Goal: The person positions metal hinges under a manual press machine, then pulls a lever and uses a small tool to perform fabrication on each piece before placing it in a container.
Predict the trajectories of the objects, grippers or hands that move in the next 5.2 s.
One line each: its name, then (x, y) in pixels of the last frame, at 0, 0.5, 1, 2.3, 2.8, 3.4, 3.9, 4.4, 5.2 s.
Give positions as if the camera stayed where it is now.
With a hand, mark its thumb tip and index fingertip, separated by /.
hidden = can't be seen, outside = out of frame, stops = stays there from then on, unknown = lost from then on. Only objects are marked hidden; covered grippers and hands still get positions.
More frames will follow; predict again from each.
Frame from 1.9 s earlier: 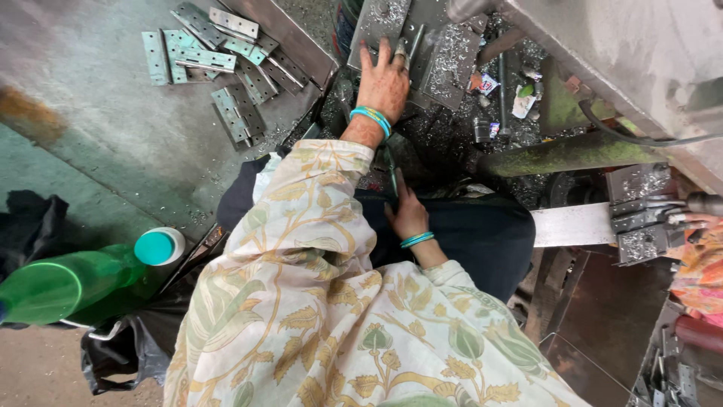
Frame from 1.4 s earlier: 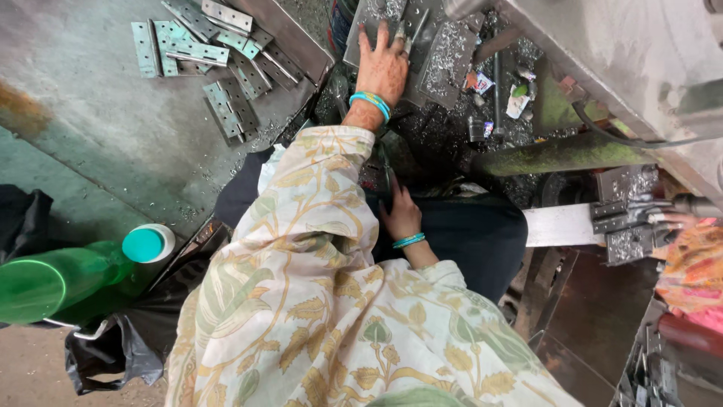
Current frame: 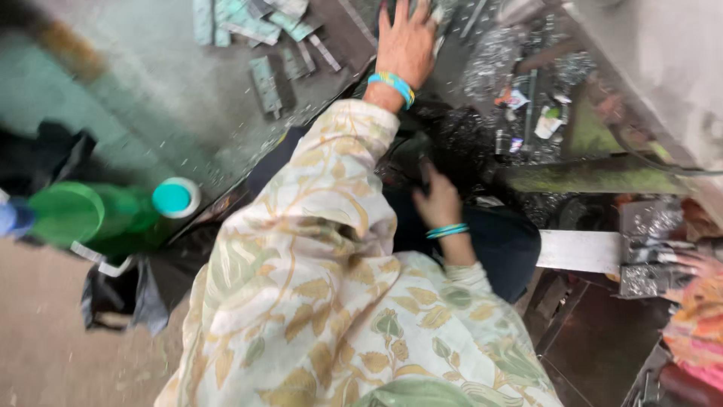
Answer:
bent metal lever handle: (421, 156) (405, 128) (412, 129) (429, 145) (425, 140) (428, 134) (429, 133) (428, 132) (428, 147)
steel hinge with holes: (265, 86) (262, 76) hidden (460, 69) (457, 61) (459, 63) (457, 66) (459, 59) (462, 54)
left hand: (430, 41)/(431, 18) (273, 99)/(260, 79) (249, 102)/(210, 87) (439, 73)/(441, 49) (434, 76)/(433, 69) (437, 85)/(434, 70) (430, 80)/(432, 71) (435, 77)/(437, 67) (441, 71)/(439, 64)
right hand: (414, 190)/(427, 158) (417, 175)/(427, 146) (421, 174)/(431, 145) (422, 178)/(435, 147) (418, 177)/(432, 148) (419, 177)/(433, 147) (420, 174)/(434, 140) (425, 172)/(436, 139) (423, 186)/(435, 152)

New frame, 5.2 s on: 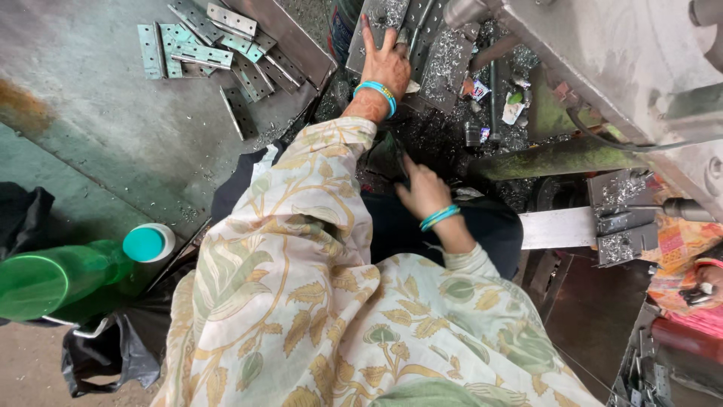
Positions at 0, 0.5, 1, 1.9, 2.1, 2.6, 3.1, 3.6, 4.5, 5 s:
bent metal lever handle: (398, 149) (392, 161) (399, 147) (399, 158) (406, 143) (398, 156) (405, 141) (389, 167) (394, 163) (407, 136)
steel hinge with holes: (417, 55) (415, 56) (419, 55) (418, 55) (417, 56) (417, 44) (417, 48) (416, 42) (416, 35) (424, 33)
left hand: (400, 73)/(396, 66) (401, 76)/(399, 70) (402, 82)/(398, 72) (403, 78)/(399, 70) (407, 72)/(402, 64) (407, 62)/(402, 50) (404, 67)/(401, 57) (404, 66)/(402, 52) (409, 55)/(407, 41) (410, 50)/(408, 39)
right hand: (398, 187)/(406, 152) (391, 199)/(399, 162) (402, 177)/(407, 143) (396, 195)/(405, 157) (409, 175)/(412, 142) (396, 190)/(404, 153) (406, 169)/(409, 138) (385, 200)/(395, 165) (387, 201)/(400, 166) (410, 170)/(412, 135)

